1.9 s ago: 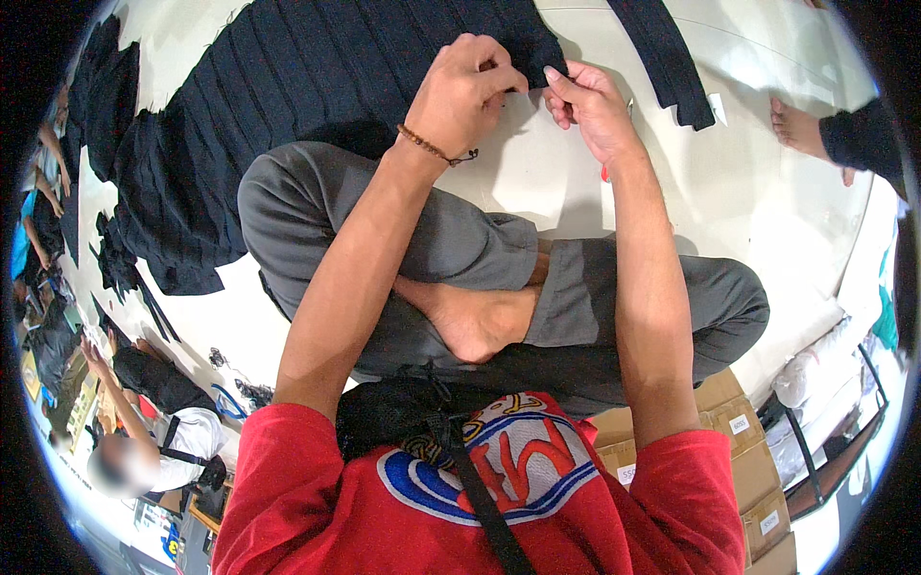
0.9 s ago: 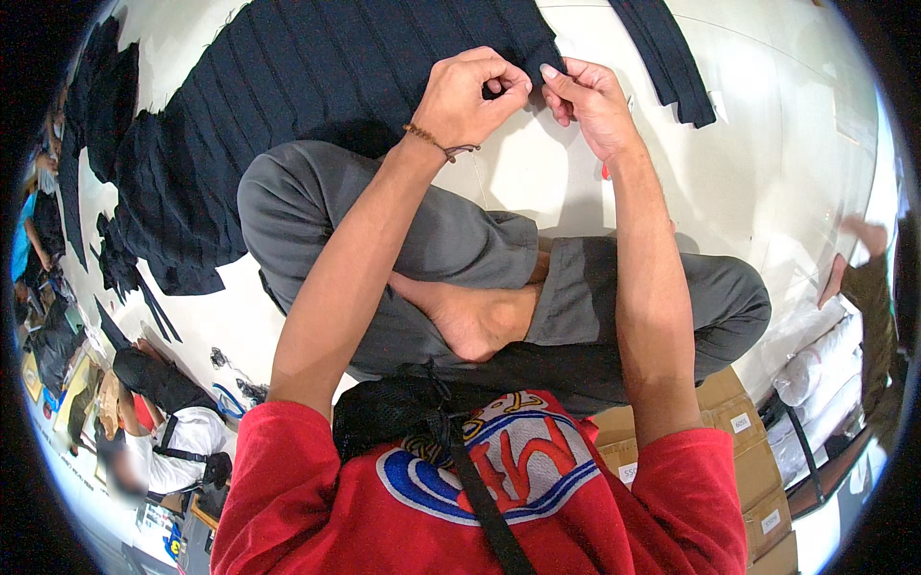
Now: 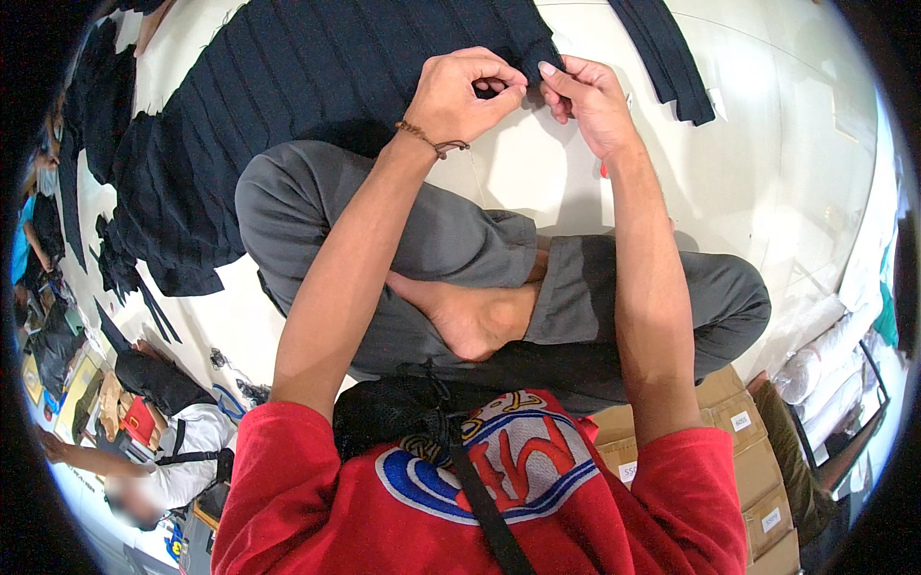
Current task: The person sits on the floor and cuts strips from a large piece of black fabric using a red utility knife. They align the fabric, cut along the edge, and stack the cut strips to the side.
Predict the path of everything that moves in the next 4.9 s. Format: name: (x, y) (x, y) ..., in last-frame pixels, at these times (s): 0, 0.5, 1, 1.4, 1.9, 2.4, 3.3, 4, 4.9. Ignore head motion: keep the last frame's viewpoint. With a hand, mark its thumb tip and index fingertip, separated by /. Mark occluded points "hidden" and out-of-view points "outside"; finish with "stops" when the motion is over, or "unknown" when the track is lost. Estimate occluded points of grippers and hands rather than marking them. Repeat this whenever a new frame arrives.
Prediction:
large black fabric panel: (292, 92) (292, 93) (293, 92) (292, 94) (292, 94) (292, 94) (296, 92) (270, 91) (270, 91)
black thread: hidden hidden hidden hidden hidden (536, 139) (537, 143) (545, 105) (596, 172)
left hand: (521, 93)/(520, 80) (517, 95)/(513, 83) (513, 102)/(507, 85) (525, 96)/(515, 83) (520, 109)/(511, 102) (531, 163)/(527, 158) (533, 203)/(529, 197) (490, 47)/(481, 38) unknown
right hand: (541, 68)/(539, 81) (538, 67)/(536, 85) (537, 67)/(537, 86) (535, 70)/(538, 90) (534, 70)/(539, 88) (534, 70)/(537, 87) (528, 83)/(549, 72) (549, 122)/(543, 118) (632, 171)/(630, 180)

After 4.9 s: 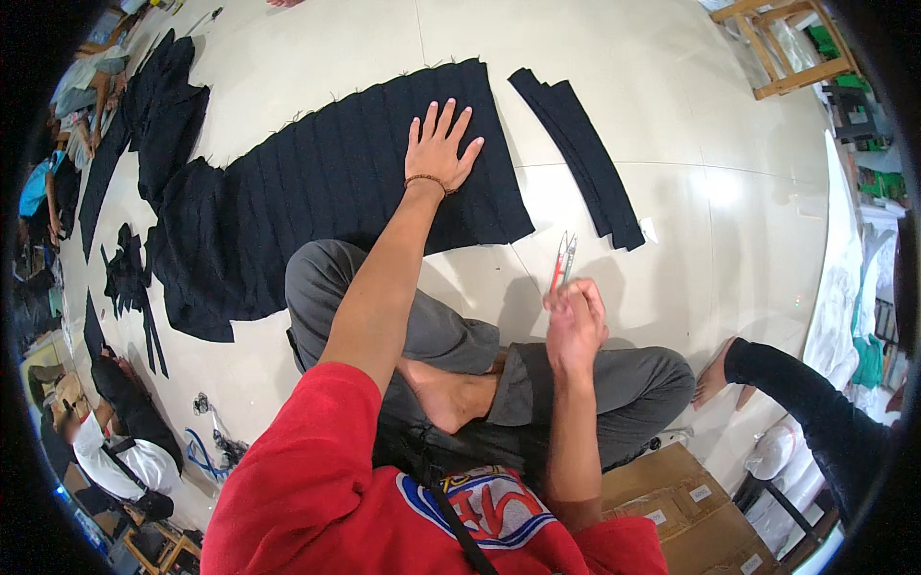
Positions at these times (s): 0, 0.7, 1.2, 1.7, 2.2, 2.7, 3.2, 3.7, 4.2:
black thread: (544, 290) (567, 303) (547, 265) (526, 267) (547, 326) (611, 423) (608, 192) (503, 324) (531, 257)
right hand: (569, 288)/(568, 295) (583, 322)/(588, 319) (562, 271)/(546, 278) (519, 259)/(528, 272) (553, 325)/(567, 348) (610, 423)/(624, 451) (579, 270)/(631, 181) (505, 333)/(492, 320) (530, 252)/(540, 274)

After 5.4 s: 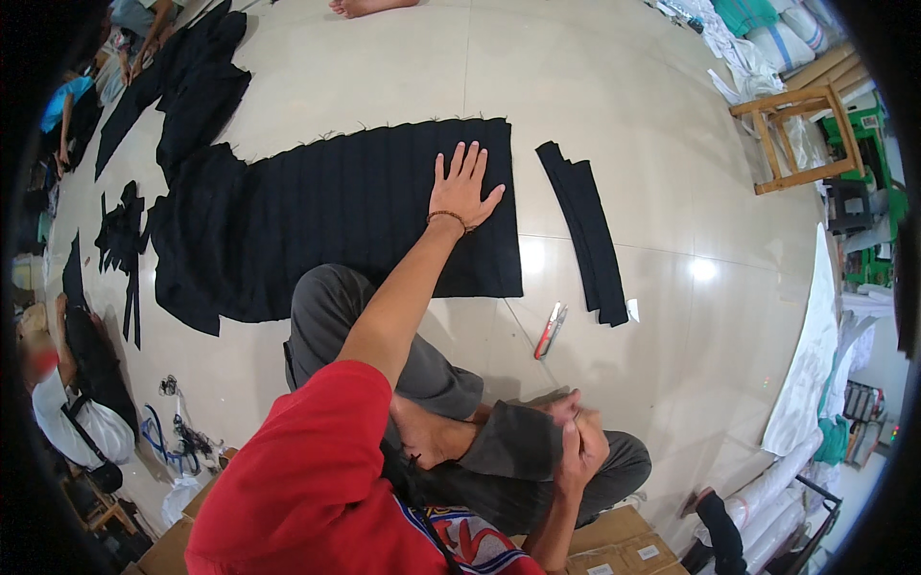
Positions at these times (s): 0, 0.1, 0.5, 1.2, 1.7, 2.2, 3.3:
black thread: (564, 402) (559, 362) (582, 287) (527, 385) (545, 446) (550, 393) (529, 419)
left hand: (498, 188)/(482, 149) (497, 188)/(480, 152) (508, 241)/(480, 195) unknown
right hand: (569, 420)/(563, 421) (556, 395)/(562, 367) (545, 316)/(577, 283) (527, 380)/(525, 411) (546, 446)/(553, 475) (583, 428)/(562, 398) (531, 418)/(533, 447)

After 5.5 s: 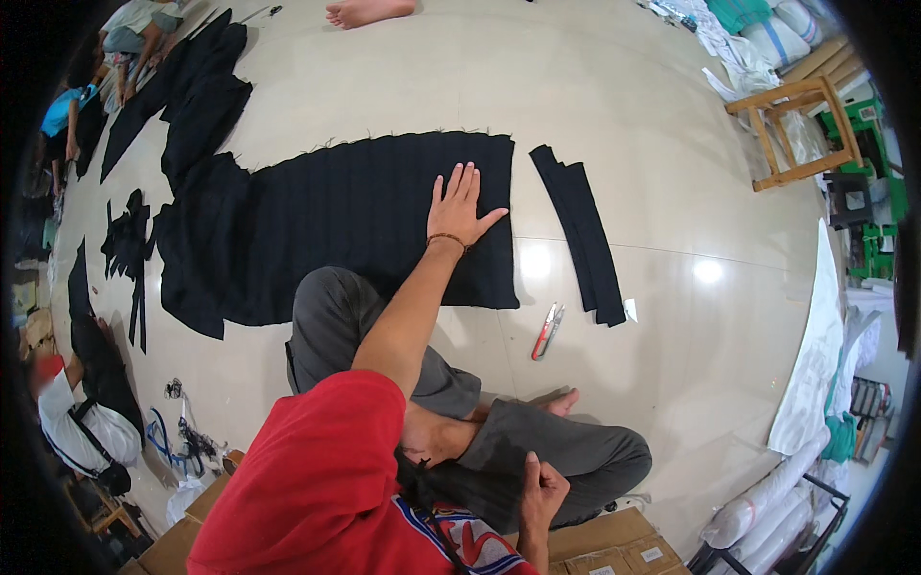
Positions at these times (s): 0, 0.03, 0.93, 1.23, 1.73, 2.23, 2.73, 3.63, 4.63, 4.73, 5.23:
black thread: (532, 457) (534, 454) (510, 373) (538, 261) (515, 325) (512, 355) (525, 408) (587, 304) (510, 311) (512, 315) (520, 343)
right hand: (532, 457)/(531, 481) (532, 458)/(528, 479) (498, 377)/(499, 381) (509, 288)/(527, 259) (509, 305)/(513, 335) (512, 349)/(516, 380) (526, 402)/(532, 434) (595, 323)/(595, 295) (506, 305)/(514, 311) (508, 301)/(515, 322) (519, 336)/(521, 370)

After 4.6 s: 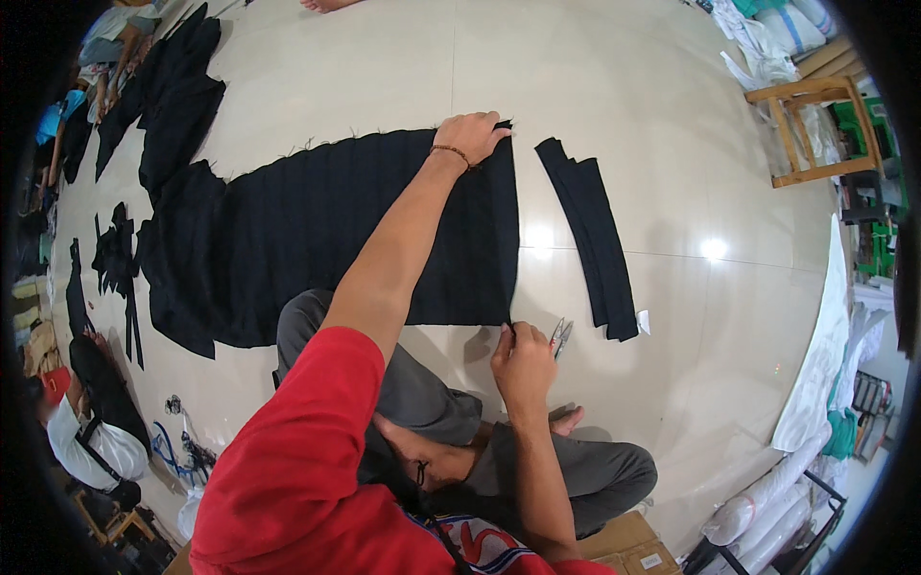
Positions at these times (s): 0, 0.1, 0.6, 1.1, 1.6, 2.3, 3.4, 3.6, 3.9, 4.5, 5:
black thread: (512, 336) (515, 343) (523, 374) (537, 388) (587, 367) (549, 356) (504, 362) (562, 336) (507, 355) (528, 280) (514, 329)
left hand: (507, 132)/(488, 127) (506, 130)/(488, 125) (504, 122)/(487, 122) (505, 122)/(488, 120) (507, 123)/(488, 120) (534, 366)/(540, 349) (500, 359)/(505, 351) (489, 351)/(492, 345) (487, 336)/(492, 334) (479, 324)/(489, 318) (473, 221)/(474, 203)
right hand: (509, 330)/(517, 336) (511, 328)/(519, 350) (522, 367)/(524, 402) (544, 382)/(535, 394) (595, 377)/(597, 350) (558, 385)/(556, 338) (497, 380)/(487, 382) (557, 372)/(562, 346) (504, 361)/(513, 363) (501, 319)/(528, 291) (502, 324)/(508, 339)

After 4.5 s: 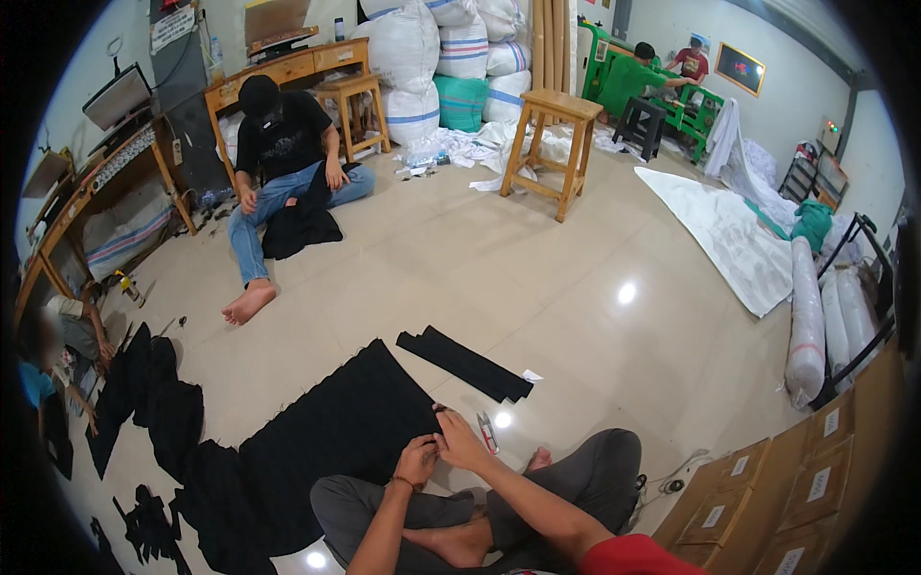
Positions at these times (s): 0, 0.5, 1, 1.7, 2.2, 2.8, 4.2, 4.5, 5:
black thread: (437, 408) (457, 442) (472, 439) (502, 413) (524, 405) (496, 398) (467, 440) (473, 444) (487, 458)
left hand: (436, 454)/(438, 446) (392, 404)/(387, 395) (387, 377)/(366, 365) (389, 376)/(368, 364) (389, 376)/(367, 364) (391, 375)/(369, 364) (390, 370)/(364, 360) stops
right hand: (437, 436)/(438, 412) (447, 444)/(460, 451) (460, 434)/(466, 439) (504, 414)/(498, 415) (520, 406)/(528, 419) (507, 400)/(491, 401) (453, 434)/(467, 445) (459, 435)/(478, 451) (477, 452)/(498, 468)

